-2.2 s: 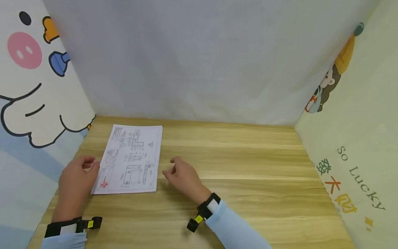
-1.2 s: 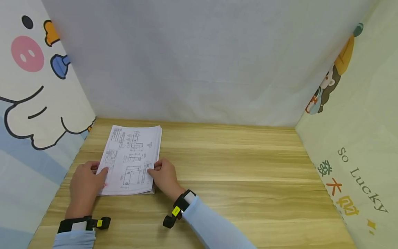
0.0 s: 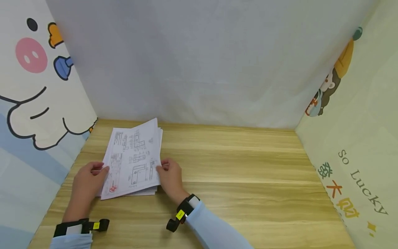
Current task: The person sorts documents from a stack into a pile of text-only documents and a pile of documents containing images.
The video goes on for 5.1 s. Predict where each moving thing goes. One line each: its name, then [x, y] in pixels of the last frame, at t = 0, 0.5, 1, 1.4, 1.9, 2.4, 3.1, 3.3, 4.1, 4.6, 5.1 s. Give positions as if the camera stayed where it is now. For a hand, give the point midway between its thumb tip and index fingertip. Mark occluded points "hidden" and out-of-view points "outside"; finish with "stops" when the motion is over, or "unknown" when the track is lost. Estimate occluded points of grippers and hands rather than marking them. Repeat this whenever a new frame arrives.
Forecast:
technical drawing sheets with red stamp: [132, 158] [136, 154] [167, 155] [199, 155] [229, 160] [249, 161] [246, 166] stops
left hand: [109, 163] [114, 157] [147, 159] [179, 158] [207, 161] [225, 161] [224, 165] [222, 166] [221, 166] [214, 161] [170, 155]
right hand: [158, 162] [164, 158] [190, 158] [220, 160] [249, 165] [267, 165] [263, 167] [261, 168] [262, 173] [251, 168] [207, 166]

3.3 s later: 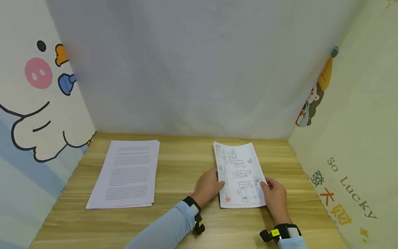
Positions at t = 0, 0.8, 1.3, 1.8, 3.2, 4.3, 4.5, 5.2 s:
left hand: [218, 175] [217, 175] [210, 170] [167, 165] [106, 177] [105, 174] [105, 174] [99, 170]
right hand: [256, 176] [257, 181] [247, 177] [203, 175] [152, 183] stops

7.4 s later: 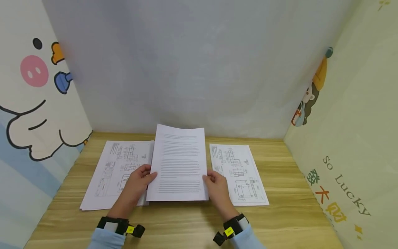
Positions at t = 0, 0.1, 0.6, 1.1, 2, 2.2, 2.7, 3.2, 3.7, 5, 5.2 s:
text-only document sheets: [179, 163] [183, 163] [187, 167] [185, 173] stops
left hand: [157, 167] [161, 167] [167, 169] [165, 172] [163, 173] [156, 168] [110, 165] [95, 172] [100, 174] [96, 167] [99, 167]
right hand: [201, 171] [204, 171] [207, 173] [204, 176] [204, 178] [199, 178] [180, 177] [156, 178] [149, 180] [149, 178] [150, 177]

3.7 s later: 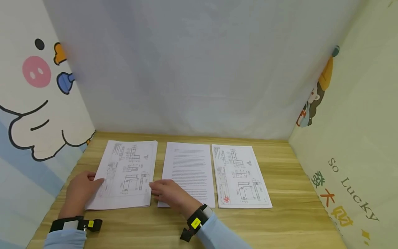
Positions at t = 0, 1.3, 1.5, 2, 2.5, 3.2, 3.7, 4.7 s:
technical drawing sheets without stamp: [125, 174] [124, 168] [126, 167] [132, 166] [148, 166] [187, 167] [209, 169] [240, 171]
left hand: [102, 174] [98, 168] [101, 167] [109, 164] [127, 166] [167, 169] [187, 169] [217, 171]
right hand: [151, 181] [151, 179] [151, 177] [157, 174] [172, 173] [209, 171] [231, 173] [262, 176]

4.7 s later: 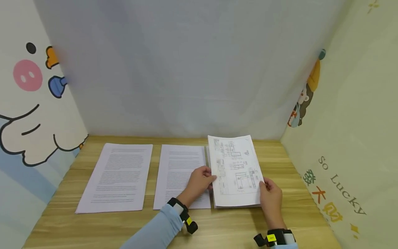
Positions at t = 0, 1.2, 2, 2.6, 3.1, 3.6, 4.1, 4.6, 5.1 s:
left hand: [211, 172] [211, 175] [210, 175] [174, 171] [119, 169] [90, 174] [91, 176] [97, 178] [93, 174]
right hand: [255, 176] [252, 180] [254, 179] [223, 175] [179, 181] [148, 185] [146, 183] stops

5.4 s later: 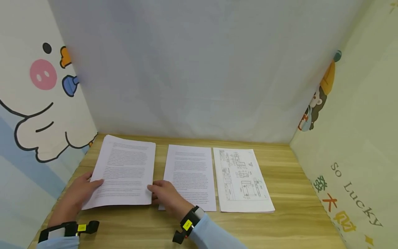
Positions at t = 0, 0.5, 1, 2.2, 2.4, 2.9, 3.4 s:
text-only document sheets: [124, 171] [126, 169] [135, 168] [184, 170] [187, 169] [188, 168] [187, 175]
left hand: [101, 172] [104, 170] [113, 167] [160, 169] [164, 168] [166, 168] [168, 174]
right hand: [149, 181] [150, 178] [160, 175] [203, 178] [206, 177] [208, 177] [207, 183]

